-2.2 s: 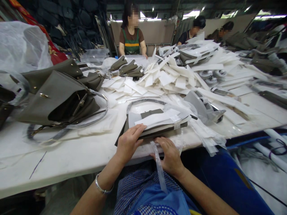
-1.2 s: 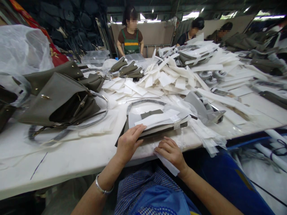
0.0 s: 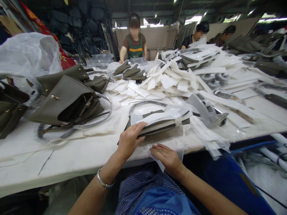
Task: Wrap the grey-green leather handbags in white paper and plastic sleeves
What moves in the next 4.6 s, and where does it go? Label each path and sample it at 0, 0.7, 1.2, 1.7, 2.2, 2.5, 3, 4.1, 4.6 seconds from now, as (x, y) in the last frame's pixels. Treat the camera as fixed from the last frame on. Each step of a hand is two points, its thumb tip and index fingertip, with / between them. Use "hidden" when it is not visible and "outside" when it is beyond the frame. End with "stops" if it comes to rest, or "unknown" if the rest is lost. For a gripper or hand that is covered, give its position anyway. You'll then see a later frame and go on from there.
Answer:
grey-green handbag with wrapped handle: (156, 122) (158, 129) (157, 129) (155, 129) (152, 130) (154, 130) (152, 129) (155, 128) (156, 130)
translucent white wrapping strip: (159, 161) (146, 157) (147, 163) (150, 167) (146, 145) (149, 151) (148, 144) (149, 148) (150, 155)
left hand: (142, 136)/(147, 124) (142, 144)/(147, 133) (142, 147)/(147, 135) (141, 151)/(147, 137) (143, 148)/(148, 138) (148, 152)/(147, 139) (144, 148)/(148, 138) (142, 149)/(144, 138) (143, 149)/(148, 139)
right hand: (160, 155)/(150, 152) (149, 150)/(145, 148) (154, 160)/(146, 160) (158, 166)/(148, 166) (150, 121)/(148, 120) (140, 111)/(144, 114) (134, 114)/(137, 114) (154, 141)/(143, 140) (162, 153)/(149, 152)

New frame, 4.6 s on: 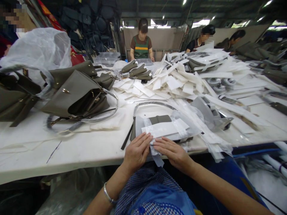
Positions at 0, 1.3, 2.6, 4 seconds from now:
translucent white wrapping strip: (155, 152) (156, 155) (155, 155) (161, 171)
right hand: (166, 151)/(155, 148) (166, 156)/(156, 152) (147, 124)/(143, 123) (167, 170)/(156, 171)

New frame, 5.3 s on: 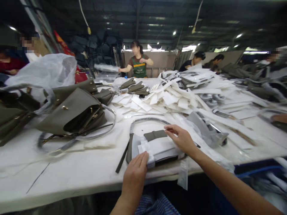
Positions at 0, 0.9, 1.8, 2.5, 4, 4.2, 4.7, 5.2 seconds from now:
grey-green handbag with wrapped handle: (157, 146) (153, 147) (154, 148) (159, 149) (159, 147) (157, 148) (149, 151) (151, 149)
right hand: (167, 131)/(165, 128) (222, 119)/(221, 125) (246, 150)/(237, 146) (147, 148)/(149, 145) (140, 133)/(140, 132) (141, 147)/(140, 139) (140, 143)/(141, 141) (152, 131)/(151, 128)

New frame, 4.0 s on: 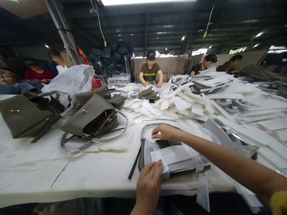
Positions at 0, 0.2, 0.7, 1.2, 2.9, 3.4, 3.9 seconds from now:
grey-green handbag with wrapped handle: (173, 156) (172, 156) (166, 158) (168, 158) (159, 135) stops
hang tag with string: hidden hidden hidden hidden (282, 137) (275, 134) outside
right hand: (153, 139)/(153, 138) (155, 154)/(153, 145) (153, 150)/(153, 148) (166, 137)/(164, 134) (277, 133)/(279, 133) (276, 135)/(275, 137) (285, 112)/(275, 114)

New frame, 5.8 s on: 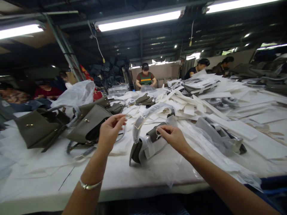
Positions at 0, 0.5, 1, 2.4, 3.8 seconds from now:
hang tag with string: (159, 133) (147, 133) (145, 149) (128, 148) hidden
left hand: (126, 119)/(125, 117) (140, 128)/(141, 123) (123, 137)/(123, 127) (126, 153)/(121, 140) (136, 149)/(137, 143)
right hand: (159, 129)/(158, 132) (146, 129)/(144, 129) (149, 148)/(143, 143) (133, 137)/(130, 130) (165, 136)/(172, 129)

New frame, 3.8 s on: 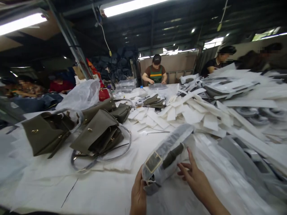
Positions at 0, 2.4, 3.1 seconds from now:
grey-green handbag with wrapped handle: (167, 161) (178, 150) (181, 173)
right hand: (180, 163)/(189, 149) (243, 133)/(223, 135) (199, 142)/(187, 139)

